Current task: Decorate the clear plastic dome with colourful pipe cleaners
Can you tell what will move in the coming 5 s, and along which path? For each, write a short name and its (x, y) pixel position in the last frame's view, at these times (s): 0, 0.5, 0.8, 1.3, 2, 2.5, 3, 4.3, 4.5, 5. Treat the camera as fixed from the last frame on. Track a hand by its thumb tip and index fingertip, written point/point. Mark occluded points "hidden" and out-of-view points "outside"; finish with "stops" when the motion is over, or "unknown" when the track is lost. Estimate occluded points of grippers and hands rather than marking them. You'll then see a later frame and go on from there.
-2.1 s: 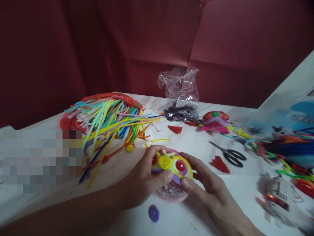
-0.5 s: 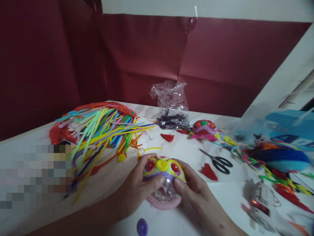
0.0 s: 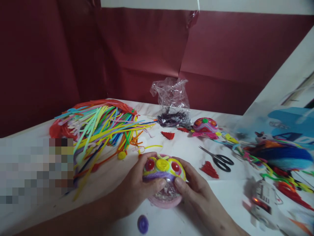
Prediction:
clear plastic dome decorated with pink, purple and yellow pipe cleaners: (164, 181) (165, 181) (165, 182) (165, 182) (166, 180) (165, 180) (165, 180) (173, 174) stops
left hand: (165, 180)/(158, 156) (162, 181)/(159, 157) (164, 185)/(159, 157) (165, 186)/(161, 158) (167, 187)/(162, 156) (161, 175)/(159, 155) (162, 184)/(155, 156) (150, 162)/(152, 159) (150, 162)/(152, 158) (143, 158)/(143, 166)
right hand: (176, 175)/(170, 161) (179, 173)/(172, 160) (179, 172)/(171, 160) (179, 172)/(172, 159) (174, 182)/(171, 159) (172, 182)/(171, 159) (172, 184)/(171, 160) (176, 169)/(175, 156) (177, 170)/(177, 157) (173, 179)/(179, 157)

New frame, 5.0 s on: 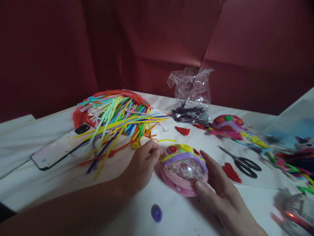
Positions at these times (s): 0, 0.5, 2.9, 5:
left hand: (161, 149)/(160, 157) (161, 152)/(163, 150) unknown

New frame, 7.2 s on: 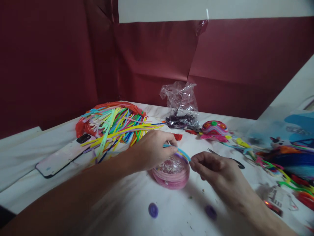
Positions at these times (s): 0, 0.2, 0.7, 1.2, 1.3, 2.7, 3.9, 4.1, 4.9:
light blue pipe cleaner: (173, 148) (180, 152) (176, 153) (174, 149) (173, 150) (169, 151) (151, 168) stops
left hand: (174, 149)/(176, 152) (177, 149)/(177, 154) (170, 149)/(170, 154) (169, 145)/(170, 149) (171, 144)/(172, 149) (163, 150)/(166, 153) (163, 151)/(166, 155) stops
right hand: (190, 161)/(190, 169) (197, 165)/(198, 172) (197, 160)/(197, 165) (189, 165)/(188, 170) (189, 164)/(189, 169) (183, 158)/(187, 167) (183, 170)/(186, 177) (183, 171)/(186, 178) (180, 172)/(185, 179)

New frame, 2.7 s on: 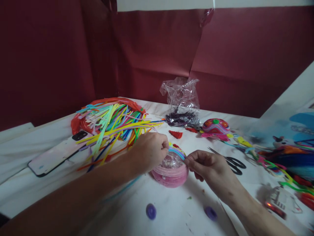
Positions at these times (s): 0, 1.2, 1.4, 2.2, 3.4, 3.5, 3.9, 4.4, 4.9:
light blue pipe cleaner: (169, 150) (149, 168) (148, 166) (150, 166) (148, 162) (148, 162) (149, 161) (147, 161) (139, 168)
left hand: (163, 149)/(166, 152) (163, 151)/(165, 155) (162, 152)/(165, 154) (163, 153)/(165, 155) (164, 151)/(166, 153) (163, 151)/(166, 153) (165, 152)/(166, 152) (167, 151)/(169, 151) (167, 156)/(166, 156)
right hand: (185, 159)/(188, 168) (184, 172)/(187, 179) (184, 173)/(187, 180) (181, 174)/(186, 181) (175, 161)/(176, 162) (175, 160)/(176, 161) (176, 161)/(180, 163) (178, 167)/(180, 170) (179, 168)/(184, 170)

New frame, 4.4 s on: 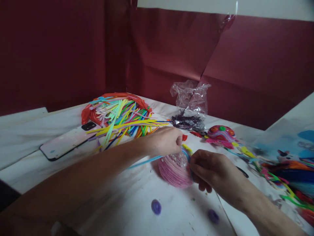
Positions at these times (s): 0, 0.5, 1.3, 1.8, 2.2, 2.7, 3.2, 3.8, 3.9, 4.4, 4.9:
light blue pipe cleaner: (158, 157) (150, 163) (182, 153) (185, 151) (189, 152) (190, 153) (190, 155) (189, 154) (190, 154) (190, 158) (189, 157)
left hand: (179, 150)/(180, 150) (179, 155)/(178, 155) (177, 150)/(175, 154) (178, 150)/(178, 153) (186, 151)/(180, 155) (184, 150)/(186, 153) (185, 150)/(186, 152) (184, 150)/(185, 154) (184, 150)/(185, 154) (182, 151)/(184, 153) (179, 149)/(179, 154)
right hand: (192, 166)/(191, 169) (193, 167)/(196, 170) (197, 168)/(200, 173) (199, 165)/(201, 174) (200, 166)/(201, 175) (196, 167)/(201, 175) (198, 169)/(202, 178) (201, 166)/(203, 169) (201, 167)/(203, 170) (196, 171)/(200, 174) (193, 171)/(198, 173)

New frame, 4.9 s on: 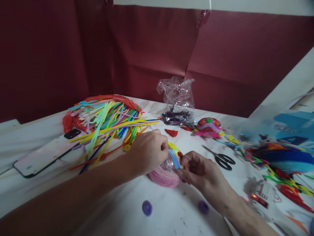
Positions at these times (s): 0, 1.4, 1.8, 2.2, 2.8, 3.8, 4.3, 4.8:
light blue pipe cleaner: (173, 155) (176, 165) (177, 167) (164, 152) (159, 153) (146, 161) (148, 164) (150, 165)
left hand: (163, 147)/(164, 153) (163, 149)/(166, 152) (163, 149)/(168, 152) (159, 151)/(162, 153) (154, 153)/(157, 155) (154, 155)/(153, 155) (156, 156)/(152, 156) (155, 158)/(151, 160)
right hand: (176, 169)/(182, 169) (180, 174)/(169, 149) (180, 174)/(168, 152) (183, 175)/(171, 155) (188, 180)/(176, 158) (184, 182)/(173, 160) (185, 175)/(173, 157) (184, 169)/(171, 155)

